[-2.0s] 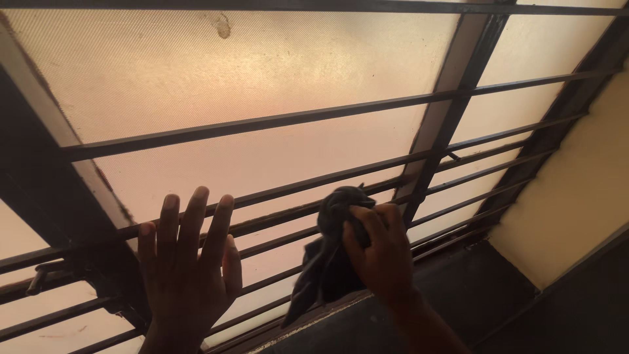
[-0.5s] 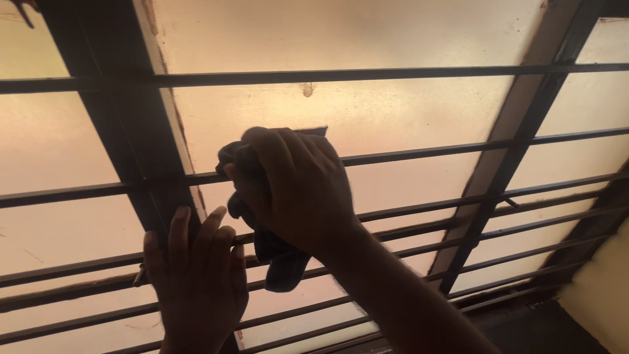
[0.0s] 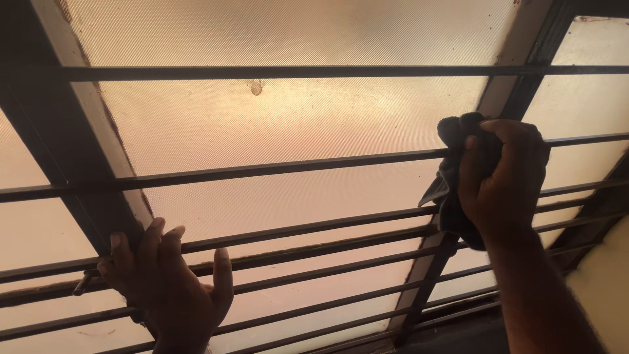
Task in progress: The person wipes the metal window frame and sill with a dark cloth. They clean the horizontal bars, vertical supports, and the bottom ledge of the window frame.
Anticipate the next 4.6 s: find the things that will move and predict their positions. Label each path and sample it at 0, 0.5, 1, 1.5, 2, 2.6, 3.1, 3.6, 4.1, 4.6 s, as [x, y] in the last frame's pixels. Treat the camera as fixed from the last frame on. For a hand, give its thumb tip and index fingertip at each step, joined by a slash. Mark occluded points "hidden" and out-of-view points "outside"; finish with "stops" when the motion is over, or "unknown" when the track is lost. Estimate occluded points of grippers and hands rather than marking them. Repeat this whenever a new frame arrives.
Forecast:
dark cloth: [455, 177] [266, 162] [371, 191] [247, 227] outside outside [15, 315] outside outside outside
left hand: [217, 252]/[177, 236] [188, 258]/[183, 235] [210, 269]/[178, 239] [190, 285]/[154, 251] outside outside outside outside outside outside
right hand: [470, 139]/[486, 132] [163, 183]/[171, 158] [362, 214]/[360, 192] [255, 255]/[260, 235] outside outside [41, 324]/[1, 275] outside outside outside

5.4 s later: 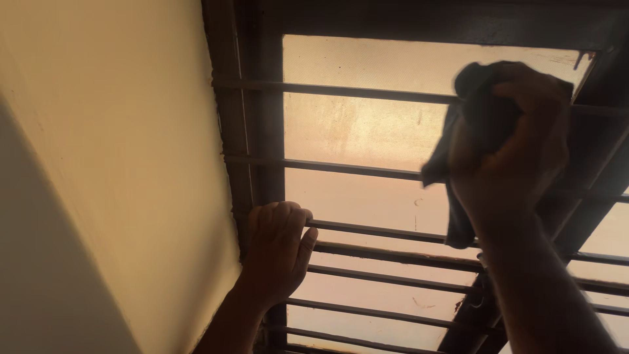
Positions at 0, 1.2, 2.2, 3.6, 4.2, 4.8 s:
dark cloth: [480, 128] [616, 186] outside outside outside outside
left hand: [313, 231]/[310, 219] [402, 226]/[382, 229] [405, 240]/[376, 217] [409, 347]/[403, 297] outside outside
right hand: [470, 114]/[485, 100] [605, 196]/[625, 185] outside outside outside outside

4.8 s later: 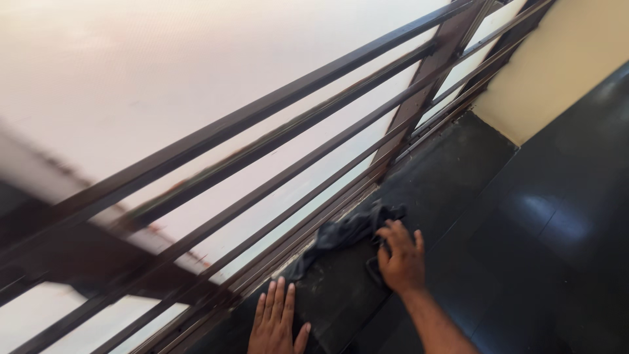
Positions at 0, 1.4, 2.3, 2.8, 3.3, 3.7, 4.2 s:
dark cloth: [349, 236] [415, 200] [498, 102] [458, 145] [403, 203] [415, 179] [426, 156]
left hand: [306, 325]/[287, 289] [437, 238]/[428, 193] [530, 136]/[509, 105] [495, 191]/[467, 154] [420, 254]/[397, 225] [448, 219]/[424, 186] [467, 173]/[439, 149]
right hand: [383, 246]/[380, 231] [439, 210]/[436, 198] [526, 105]/[519, 91] [471, 146]/[476, 130] [435, 203]/[431, 192] [443, 172]/[440, 163] [443, 138]/[448, 131]

